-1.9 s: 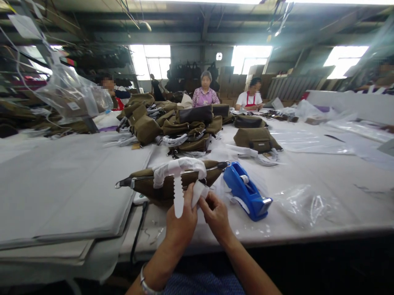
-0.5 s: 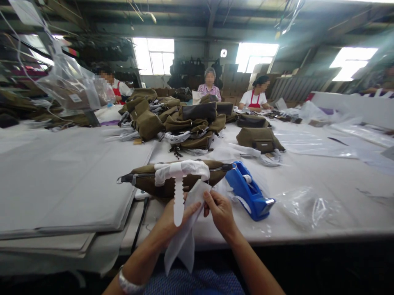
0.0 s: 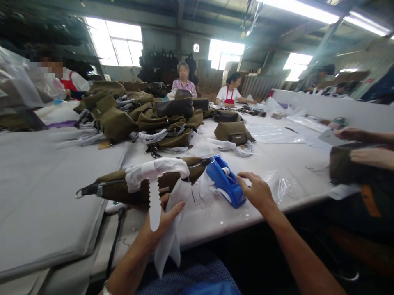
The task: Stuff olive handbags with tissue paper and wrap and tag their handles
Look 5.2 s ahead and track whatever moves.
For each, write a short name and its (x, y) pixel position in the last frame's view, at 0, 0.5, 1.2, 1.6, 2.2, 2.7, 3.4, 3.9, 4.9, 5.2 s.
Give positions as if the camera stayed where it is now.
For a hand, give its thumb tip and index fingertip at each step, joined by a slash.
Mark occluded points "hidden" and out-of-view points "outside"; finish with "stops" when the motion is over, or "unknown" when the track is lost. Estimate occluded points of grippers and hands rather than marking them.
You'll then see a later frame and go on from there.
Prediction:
white tissue paper strip: (172, 221) (172, 223) (172, 218) (172, 220) (170, 223) (173, 220) (174, 217) (179, 214) (173, 220) (173, 217)
left hand: (185, 200)/(182, 195) (183, 202)/(180, 197) (186, 198)/(182, 193) (183, 200)/(182, 194) (180, 204)/(181, 195) (184, 203)/(186, 201) (184, 200)/(184, 201) (192, 200)/(187, 199) (177, 229)/(172, 222) (178, 226)/(174, 221)
right hand: (235, 179)/(234, 179) (242, 178)/(242, 183) (251, 202)/(251, 204) (208, 209)/(207, 213) (182, 190)/(192, 194) (187, 189)/(185, 193) (188, 213)/(186, 214) (174, 229)/(179, 218) (217, 193)/(214, 190) (235, 179)/(237, 189)

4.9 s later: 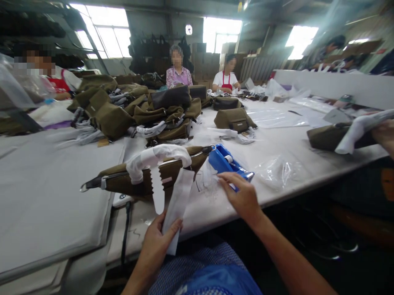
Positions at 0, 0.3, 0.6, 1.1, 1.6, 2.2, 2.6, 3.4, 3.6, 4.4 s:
olive handbag with white-wrapped handles: (148, 176) (148, 176) (148, 176) (148, 176) (149, 176) (154, 177) (156, 177) (154, 176) (154, 175) (141, 173)
white tissue paper strip: (179, 209) (178, 206) (178, 205) (179, 204) (178, 200) (178, 201) (178, 202) (180, 204) (181, 205) (190, 182)
left hand: (182, 217)/(177, 211) (184, 215)/(179, 210) (182, 215)/(176, 207) (181, 214)/(177, 207) (180, 214)/(177, 206) (179, 216)/(176, 209) (176, 217)/(174, 210) (185, 218)/(168, 196) (189, 217)/(169, 195) (206, 205)/(204, 200)
right hand: (220, 181)/(217, 178) (238, 166)/(241, 175) (246, 163)/(244, 168) (251, 178)/(252, 183) (250, 183)/(251, 186) (173, 211)/(175, 219) (173, 210)/(184, 213) (183, 216)/(184, 194) (176, 211)/(176, 198) (261, 172)/(255, 160)

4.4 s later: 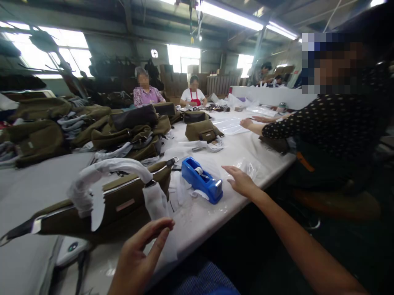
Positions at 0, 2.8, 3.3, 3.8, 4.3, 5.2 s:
right hand: (229, 178)/(222, 168) (209, 165)/(206, 164) (202, 170)/(199, 170) (211, 157)/(211, 157) (216, 145)/(215, 147) (158, 227)/(159, 229)

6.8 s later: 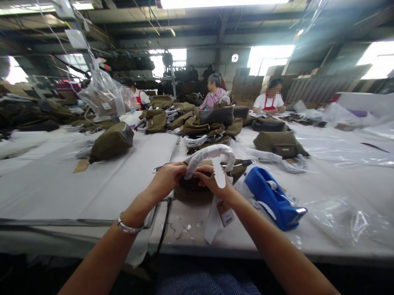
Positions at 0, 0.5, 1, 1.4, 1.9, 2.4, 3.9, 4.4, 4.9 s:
brown hang tag with barcode label: (225, 214) (221, 211) (207, 208) (197, 201) (202, 199) (207, 202) hidden hidden hidden
left hand: (184, 173)/(193, 176) (186, 172)/(192, 172) (179, 177)/(179, 175) (174, 184)/(173, 185) (200, 184)/(198, 182) (200, 185)/(197, 183) unknown
right hand: (194, 173)/(191, 174) (192, 170)/(189, 176) (206, 195)/(204, 188) (205, 195)/(201, 189) (209, 185)/(204, 181) (207, 184)/(200, 180) (210, 169)/(208, 171) (201, 174)/(204, 171) (202, 178)/(200, 171)

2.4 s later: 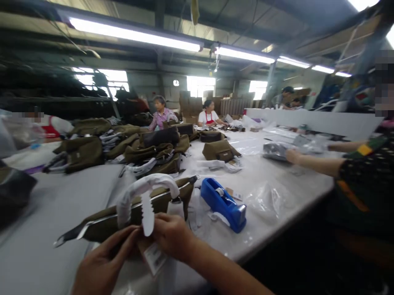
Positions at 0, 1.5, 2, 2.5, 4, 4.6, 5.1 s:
brown hang tag with barcode label: (152, 254) hidden hidden hidden (140, 244) (134, 252) (132, 259)
right hand: (146, 231)/(136, 229) (138, 216)/(142, 215) (131, 223)/(139, 216) (136, 228)/(134, 218) (131, 238)/(133, 234) (134, 245)/(130, 247) (185, 214)/(184, 208)

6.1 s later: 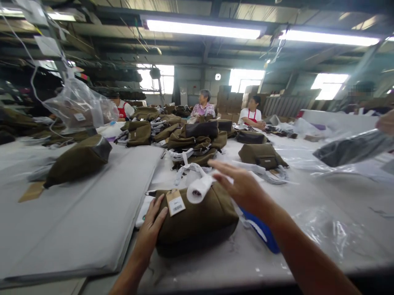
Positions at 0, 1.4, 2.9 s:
olive handbag with white-wrapped handles: (194, 217) (192, 217) (293, 160)
left hand: (164, 206)/(162, 196) (195, 199)/(193, 188) (206, 214)/(204, 199)
right hand: (215, 173)/(208, 163) (233, 204)/(235, 188) (233, 239)/(227, 233)

